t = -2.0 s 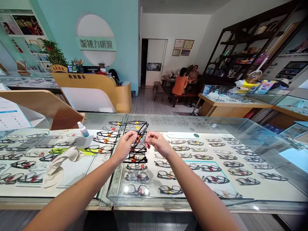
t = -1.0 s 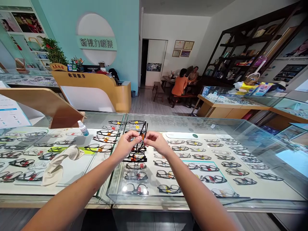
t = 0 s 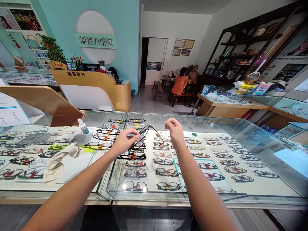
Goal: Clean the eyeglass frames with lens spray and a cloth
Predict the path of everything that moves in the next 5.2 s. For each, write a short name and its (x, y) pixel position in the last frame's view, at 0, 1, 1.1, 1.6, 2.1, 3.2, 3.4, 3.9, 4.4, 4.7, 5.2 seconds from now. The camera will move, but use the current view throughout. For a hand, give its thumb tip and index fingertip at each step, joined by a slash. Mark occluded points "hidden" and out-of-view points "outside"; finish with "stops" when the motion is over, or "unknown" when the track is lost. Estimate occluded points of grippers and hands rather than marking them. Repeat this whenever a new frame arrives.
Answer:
black round eyeglasses: (143, 134) (140, 132) (140, 132) (141, 133) (137, 131) (141, 128) (142, 130) (141, 134) stops
left hand: (141, 134)/(139, 137) (141, 133)/(138, 136) (142, 134)/(139, 136) (142, 135)/(139, 136) (136, 130)/(135, 132) (139, 133)/(139, 135) (136, 132)/(138, 131) (137, 138)/(138, 139) (136, 139)/(136, 142) (136, 138)/(134, 141) (133, 134)/(132, 137)
right hand: (165, 122)/(167, 124) (150, 135)/(152, 138) (150, 135)/(152, 138) (145, 134)/(148, 137) (144, 132)/(146, 135) (134, 140)/(135, 138) (137, 138)/(136, 135) (137, 143)/(138, 141) (139, 143)/(140, 144) (139, 143)/(138, 143) (139, 142)/(136, 140)

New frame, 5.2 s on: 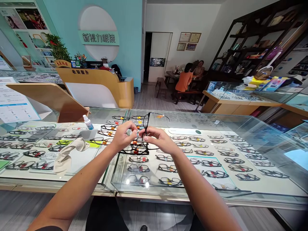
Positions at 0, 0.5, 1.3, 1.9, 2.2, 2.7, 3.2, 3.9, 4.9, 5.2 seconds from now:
black round eyeglasses: (146, 130) (150, 128) (151, 125) (136, 135) (139, 132) (146, 127) (147, 127) stops
small lens spray bottle: (89, 123) (89, 123) (102, 117) (130, 130) (130, 131) (119, 123) (89, 118) (88, 116) (90, 121) (90, 121)
left hand: (136, 130)/(135, 133) (78, 109)/(83, 115) (107, 114)/(105, 112) (131, 125)/(129, 136) (131, 126)/(128, 137) (121, 118)/(122, 126) (95, 122)/(92, 120) (91, 118)/(81, 113) (70, 134)/(71, 141) (74, 137)/(75, 136)
right hand: (142, 138)/(139, 136) (150, 129)/(142, 133) (151, 126)/(144, 128) (137, 137)/(131, 143) (139, 134)/(133, 139) (147, 127)/(139, 130) (147, 126)/(141, 129) (148, 125)/(142, 129) stops

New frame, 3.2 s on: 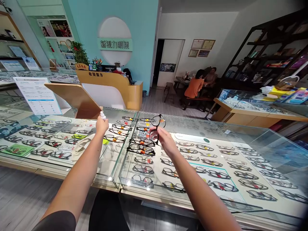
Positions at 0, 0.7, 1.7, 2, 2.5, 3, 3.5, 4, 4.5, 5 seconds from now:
black round eyeglasses: (156, 128) (158, 127) (158, 127) (158, 127) (159, 128) (162, 128) (161, 128) (162, 129) (154, 135) (153, 133)
beige cleaning cloth: (81, 148) (81, 148) (81, 145) (81, 144) (90, 140) (139, 134) (140, 134) (138, 132) (140, 135) (144, 135)
left hand: (108, 120)/(105, 118) (105, 116)/(96, 111) (87, 128)/(87, 135) (90, 132)/(90, 131) (94, 127)/(92, 132) (143, 115)/(142, 115) (144, 119)/(142, 121) (136, 114)/(137, 119) (146, 119)/(137, 124) (149, 124)/(148, 128)
right hand: (157, 128)/(150, 130) (158, 127)/(151, 130) (158, 127)/(151, 128) (158, 127)/(152, 129) (159, 128)/(152, 129) (163, 128)/(156, 132) (161, 128)/(154, 132) (162, 129)/(155, 134) (155, 135)/(147, 140) (152, 134)/(145, 139)

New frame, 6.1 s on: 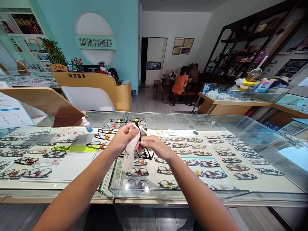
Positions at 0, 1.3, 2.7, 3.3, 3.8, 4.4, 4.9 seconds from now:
black round eyeglasses: (141, 139) (142, 141) (142, 137) (142, 138) (141, 139) (151, 128) (153, 127)
beige cleaning cloth: (130, 149) (131, 149) (133, 140) (132, 145) (131, 147) (135, 135) (140, 149)
left hand: (140, 129)/(137, 133) (139, 131)/(136, 135) (141, 134)/(139, 129) (135, 126)/(133, 133) (140, 131)/(133, 135) (129, 121)/(136, 125) (141, 129)/(142, 140)
right hand: (139, 142)/(137, 152) (146, 145)/(149, 145) (142, 138)/(140, 144) (141, 139)/(140, 145) (140, 142)/(141, 149) (153, 127)/(150, 133) (155, 125)/(150, 130)

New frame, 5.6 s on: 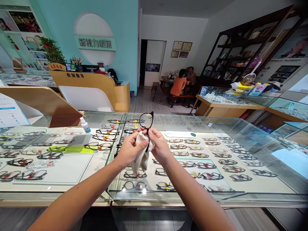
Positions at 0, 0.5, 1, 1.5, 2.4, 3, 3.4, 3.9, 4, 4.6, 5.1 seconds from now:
black round eyeglasses: (147, 130) (145, 131) (145, 132) (153, 130) (159, 128) (153, 133) (148, 141) (135, 123) (134, 122) (142, 129) (142, 126)
beige cleaning cloth: (141, 153) (139, 155) (138, 153) (138, 149) (43, 163) (48, 164) stops
left hand: (151, 142)/(148, 133) (143, 133)/(144, 140) (147, 139)/(146, 135) (138, 128)/(143, 138) (67, 141)/(48, 141) (130, 124)/(131, 124) (145, 145)/(142, 125) (133, 128)/(118, 116) (132, 127)/(117, 116) (139, 133)/(124, 120) (140, 131)/(125, 119)
right hand: (149, 130)/(144, 134) (145, 132)/(142, 137) (145, 134)/(140, 136) (155, 130)/(151, 132) (162, 127)/(157, 132) (155, 132)/(152, 138) (149, 141)/(150, 148) (158, 122)/(159, 127) (155, 125)/(156, 130) (142, 138)/(150, 124) (143, 134)/(151, 123)

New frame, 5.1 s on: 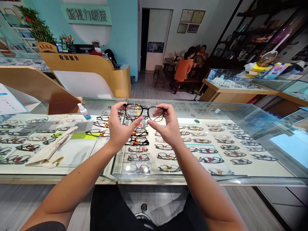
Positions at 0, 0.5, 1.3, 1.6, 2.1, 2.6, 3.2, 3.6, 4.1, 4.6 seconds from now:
black round eyeglasses: (145, 111) (150, 105) (136, 121) (135, 122) (135, 124) (133, 125) (152, 108) (155, 105) (148, 110) (148, 110)
left hand: (143, 117)/(126, 104) (143, 122)/(143, 125) (145, 123)/(145, 121) (145, 126)/(146, 120) (146, 128)/(146, 125) (147, 129)/(141, 125) (143, 128)/(137, 138) (126, 112)/(126, 120) (142, 119)/(130, 99) (141, 116)/(131, 103)
right hand: (147, 120)/(156, 107) (150, 117)/(161, 104) (136, 131)/(144, 122) (137, 132)/(143, 124) (136, 136)/(143, 127) (134, 137)/(142, 125) (152, 120)/(162, 107) (156, 115)/(167, 105) (150, 118)/(159, 107) (149, 118)/(159, 105)

